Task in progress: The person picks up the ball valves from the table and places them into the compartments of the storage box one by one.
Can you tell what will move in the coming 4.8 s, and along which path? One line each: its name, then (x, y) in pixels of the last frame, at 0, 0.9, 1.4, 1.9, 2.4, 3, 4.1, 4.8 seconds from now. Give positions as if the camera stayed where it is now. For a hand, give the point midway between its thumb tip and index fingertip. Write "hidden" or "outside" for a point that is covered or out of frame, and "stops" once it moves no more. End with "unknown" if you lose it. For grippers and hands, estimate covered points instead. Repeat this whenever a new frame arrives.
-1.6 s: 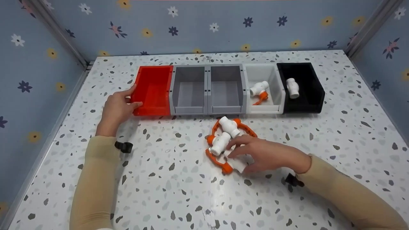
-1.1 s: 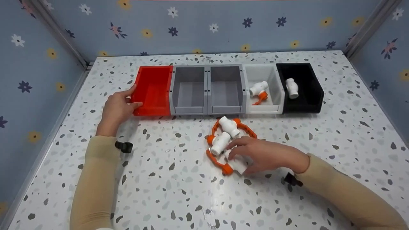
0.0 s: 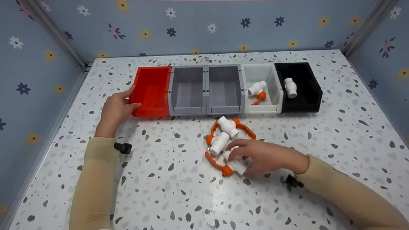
white ball valve with orange handle: (235, 165) (234, 164) (233, 155) (232, 147) (232, 136) (229, 121) (228, 101) (227, 92)
right hand: (233, 166) (232, 166) (231, 157) (230, 148) (228, 138) (226, 123) (222, 102) (221, 93)

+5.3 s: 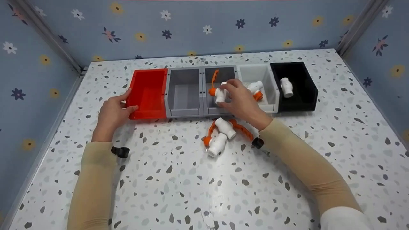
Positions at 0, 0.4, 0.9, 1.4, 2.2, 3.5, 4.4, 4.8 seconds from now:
right hand: (214, 93) (210, 94) (209, 93) (209, 96) (210, 97) (208, 91) (233, 89) (251, 90)

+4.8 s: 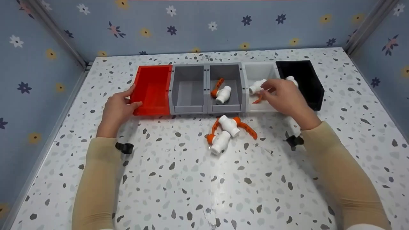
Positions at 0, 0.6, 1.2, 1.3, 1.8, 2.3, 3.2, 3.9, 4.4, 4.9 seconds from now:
left hand: (133, 90) (133, 90) (134, 90) (133, 90) (134, 90) (133, 90) (128, 100) (159, 104) (178, 113) (200, 123)
right hand: (256, 88) (286, 88) (308, 81) (313, 81) (315, 83) stops

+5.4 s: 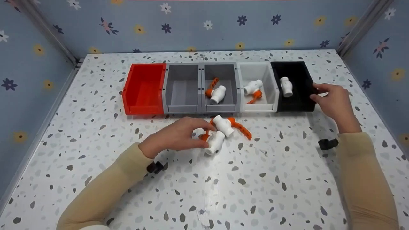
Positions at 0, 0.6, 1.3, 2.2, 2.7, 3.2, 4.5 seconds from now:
white ball valve with orange handle: (214, 142) (214, 142) (214, 143) (214, 144) (213, 145) (213, 145) (199, 126)
left hand: (207, 135) (210, 141) (212, 144) (212, 145) (212, 145) (211, 147) (198, 127)

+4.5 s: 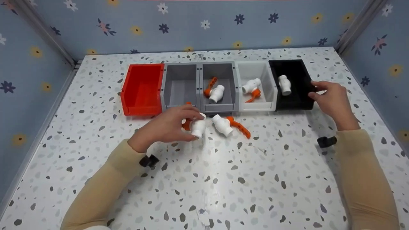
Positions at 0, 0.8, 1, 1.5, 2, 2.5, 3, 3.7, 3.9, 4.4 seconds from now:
white ball valve with orange handle: (197, 126) (185, 109) (183, 106) (180, 98) (183, 93) (186, 92) (187, 93) (188, 94) stops
left hand: (197, 126) (183, 111) (182, 108) (179, 99) (181, 93) (184, 92) stops

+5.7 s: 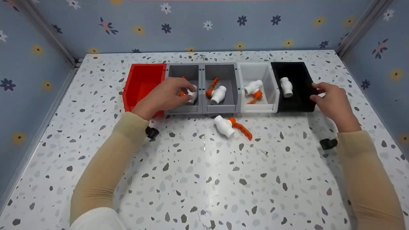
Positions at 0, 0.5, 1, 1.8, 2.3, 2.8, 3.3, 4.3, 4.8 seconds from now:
white ball valve with orange handle: (226, 127) (226, 127) (226, 127) (226, 127) (227, 128) (228, 129) (228, 131) (218, 124) (207, 114)
left hand: (190, 93) (195, 100) (207, 112) (221, 126) (226, 130) (227, 132) (228, 135) (218, 127) (207, 118)

